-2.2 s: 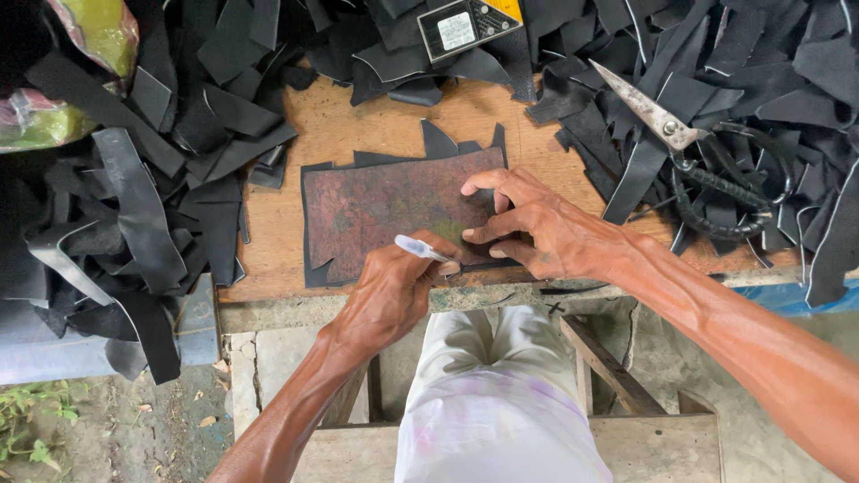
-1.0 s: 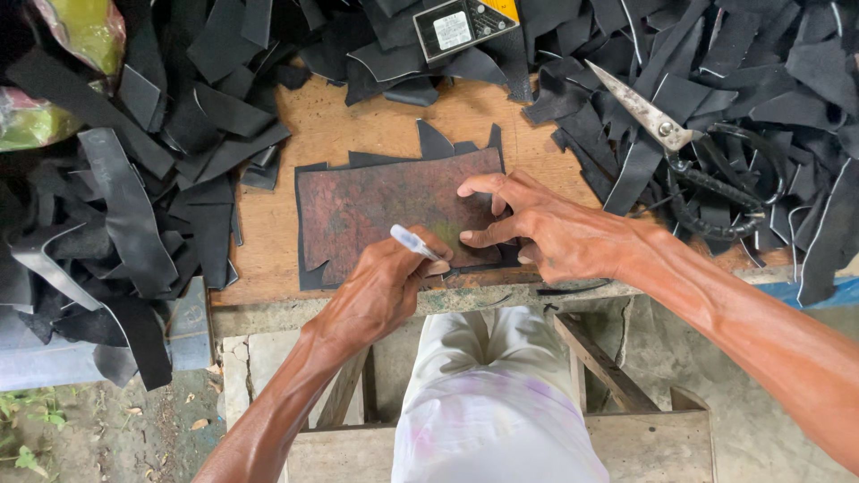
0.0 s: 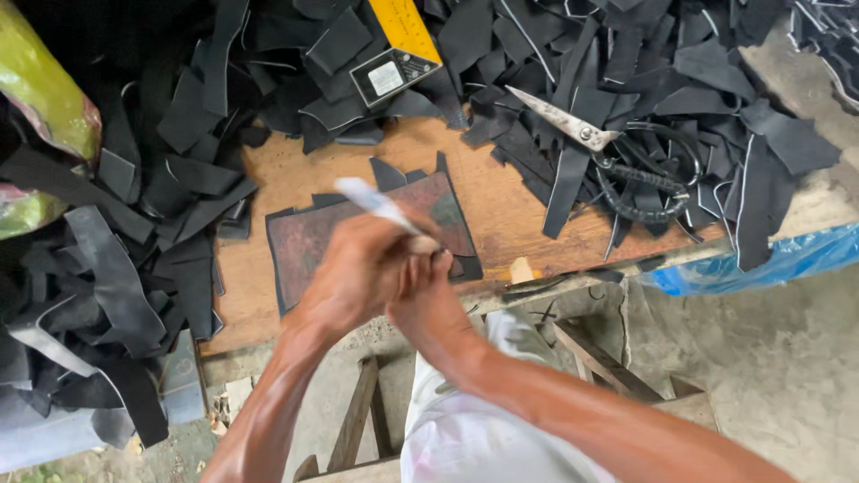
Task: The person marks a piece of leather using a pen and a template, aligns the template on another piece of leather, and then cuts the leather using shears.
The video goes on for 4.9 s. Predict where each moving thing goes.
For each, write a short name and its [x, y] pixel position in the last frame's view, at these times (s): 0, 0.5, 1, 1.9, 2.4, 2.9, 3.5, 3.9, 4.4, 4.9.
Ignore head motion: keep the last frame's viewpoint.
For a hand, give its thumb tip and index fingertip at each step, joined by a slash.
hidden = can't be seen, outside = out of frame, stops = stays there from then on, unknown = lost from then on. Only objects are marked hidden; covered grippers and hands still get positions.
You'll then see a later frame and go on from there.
clear ballpoint pen: [387, 211] [473, 245] [451, 228] [230, 216] [250, 234] [252, 230] [245, 241] [224, 203] stops
reddish-brown template: [342, 231] [342, 231] [342, 231] [342, 231] [337, 246] [313, 239] [531, 113] [487, 117] stops
wide bunch of black leather pieces: [279, 288] [279, 288] [279, 288] [279, 288] [279, 288] [279, 288] [279, 288] [279, 288] [318, 254] [322, 255]
left hand: [419, 244]/[430, 231] [439, 273]/[455, 262] [444, 259]/[454, 247] [282, 237]/[281, 251] [272, 262]/[252, 289] [274, 258]/[256, 286] [255, 273]/[240, 286] [295, 258]/[286, 239] [315, 227]/[305, 195] [323, 225]/[304, 190]
right hand: [412, 295]/[411, 273] [404, 310]/[401, 281] [404, 314]/[401, 280] [410, 266]/[397, 240] [405, 240]/[374, 184] [399, 212]/[378, 170] [585, 91]/[597, 64] [552, 102]/[564, 94] [393, 222]/[378, 177] [400, 217]/[391, 184]

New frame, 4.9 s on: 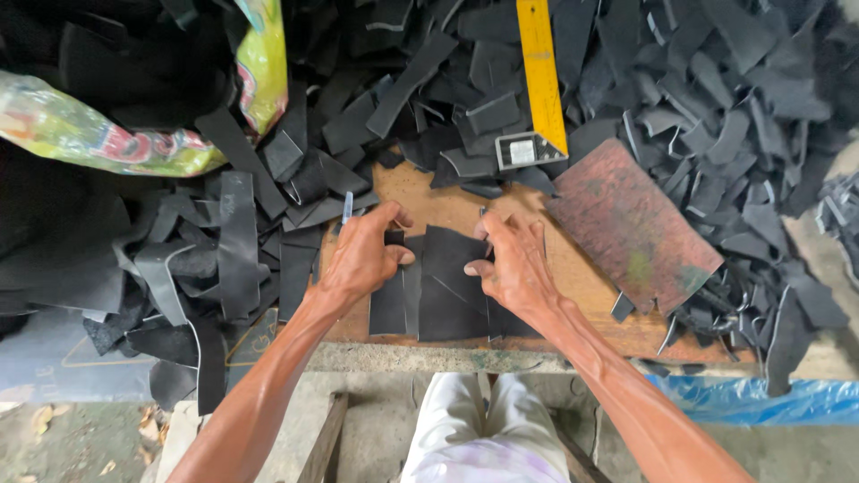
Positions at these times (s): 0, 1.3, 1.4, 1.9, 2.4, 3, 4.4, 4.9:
wide bunch of black leather pieces: [434, 286] outside outside outside outside outside outside outside
left hand: [408, 257]/[405, 222] outside outside outside outside outside outside [755, 17]/[751, 3]
right hand: [475, 271]/[481, 241] outside outside outside outside outside outside [810, 198]/[838, 173]

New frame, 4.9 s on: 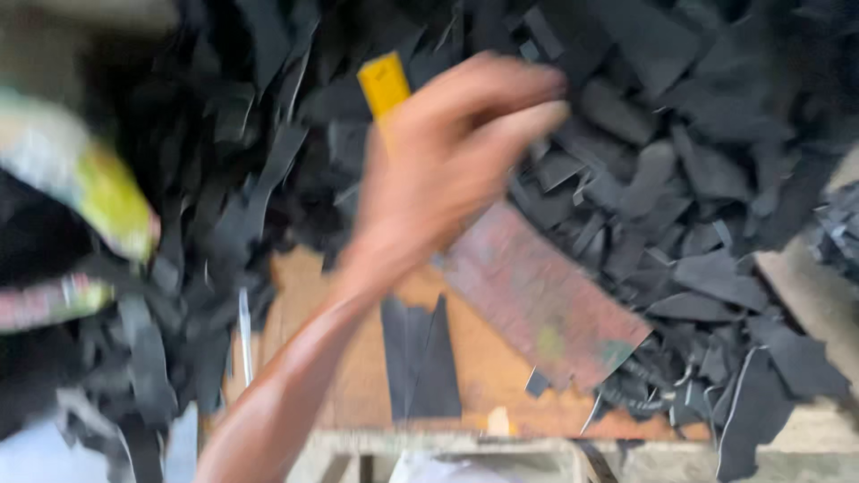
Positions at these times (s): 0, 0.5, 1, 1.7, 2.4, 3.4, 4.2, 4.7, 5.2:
black-handled shears: [642, 369] [642, 369] [659, 359] outside [541, 447] [507, 420] [610, 336] [627, 324] [625, 329]
small black leather strip: hidden [404, 305] [413, 299] [398, 327] [439, 351] [452, 369] [393, 314] [409, 358] [411, 360]
left hand: [543, 124]/[542, 102] [412, 330]/[385, 316] [422, 325]/[399, 312] [396, 342]/[399, 302] [430, 360]/[411, 343] [448, 374]/[420, 373] [387, 316]/[386, 307] [405, 342]/[401, 311] [408, 339]/[393, 303]
right hand: [733, 271]/[766, 241] [626, 370]/[654, 332] [682, 373]/[685, 340] outside outside/[531, 459] [485, 450]/[505, 451] [583, 373]/[639, 372] [628, 367]/[653, 332] [525, 394]/[536, 387]

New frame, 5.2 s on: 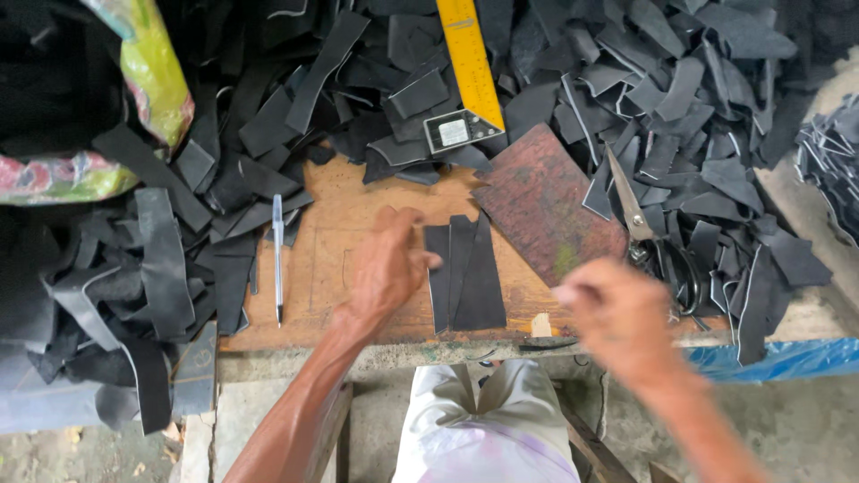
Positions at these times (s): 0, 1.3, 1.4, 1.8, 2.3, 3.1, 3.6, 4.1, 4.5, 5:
narrow bunch of black leather pieces: [475, 275] [479, 285] [478, 284] [477, 283] [478, 283] [546, 249] outside outside outside outside
small black leather strip: [438, 279] [437, 281] [436, 281] [435, 281] [442, 274] [543, 188] outside outside outside outside
left hand: [435, 259]/[421, 222] [449, 244]/[457, 218] [448, 244]/[456, 220] [450, 245]/[460, 224] [452, 240]/[463, 211] [521, 204]/[540, 172] outside outside outside outside
right hand: [562, 290]/[572, 285] [478, 270]/[495, 246] [479, 270]/[495, 241] [478, 269]/[494, 249] [483, 261]/[494, 253] [553, 230]/[548, 224] outside outside outside outside

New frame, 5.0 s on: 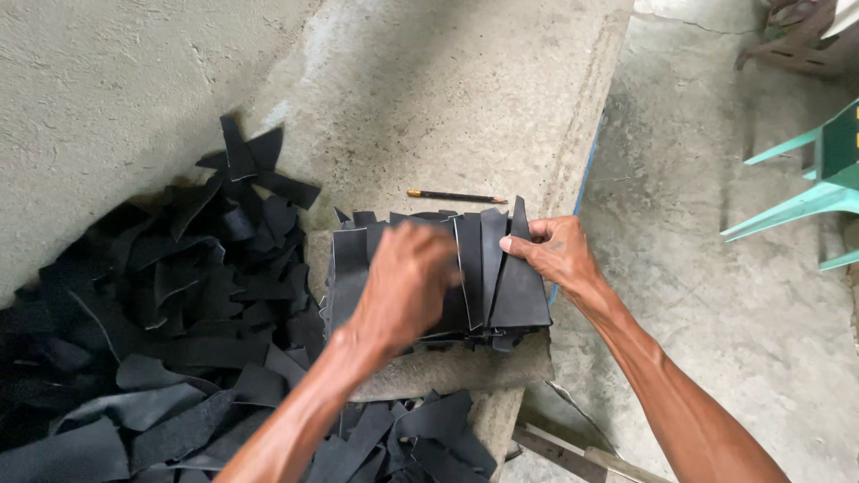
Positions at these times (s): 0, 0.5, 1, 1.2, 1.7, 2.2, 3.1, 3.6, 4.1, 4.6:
left hand: [453, 275]/[456, 251] [466, 321]/[467, 288] [464, 319]/[467, 291] [463, 318]/[468, 291] [471, 313]/[471, 292] outside outside unknown
right hand: [505, 243]/[511, 247] [499, 246]/[507, 249] [518, 246]/[529, 223] [518, 244]/[528, 225] [526, 241]/[538, 223] outside outside outside outside outside

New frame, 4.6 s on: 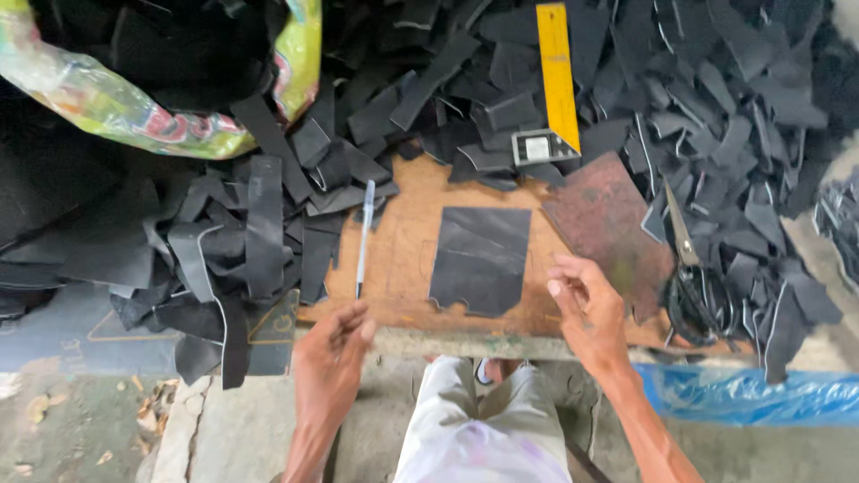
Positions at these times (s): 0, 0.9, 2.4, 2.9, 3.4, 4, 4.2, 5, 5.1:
left hand: [372, 326]/[363, 302] [410, 306]/[409, 262] [418, 310]/[413, 263] [400, 305]/[395, 265] [396, 280]/[399, 244] [408, 293]/[417, 257] stops
right hand: [548, 280]/[560, 249] [594, 261]/[601, 221] [589, 259]/[594, 229] [581, 288]/[576, 271] [555, 285]/[551, 266] [535, 300]/[535, 281] stops

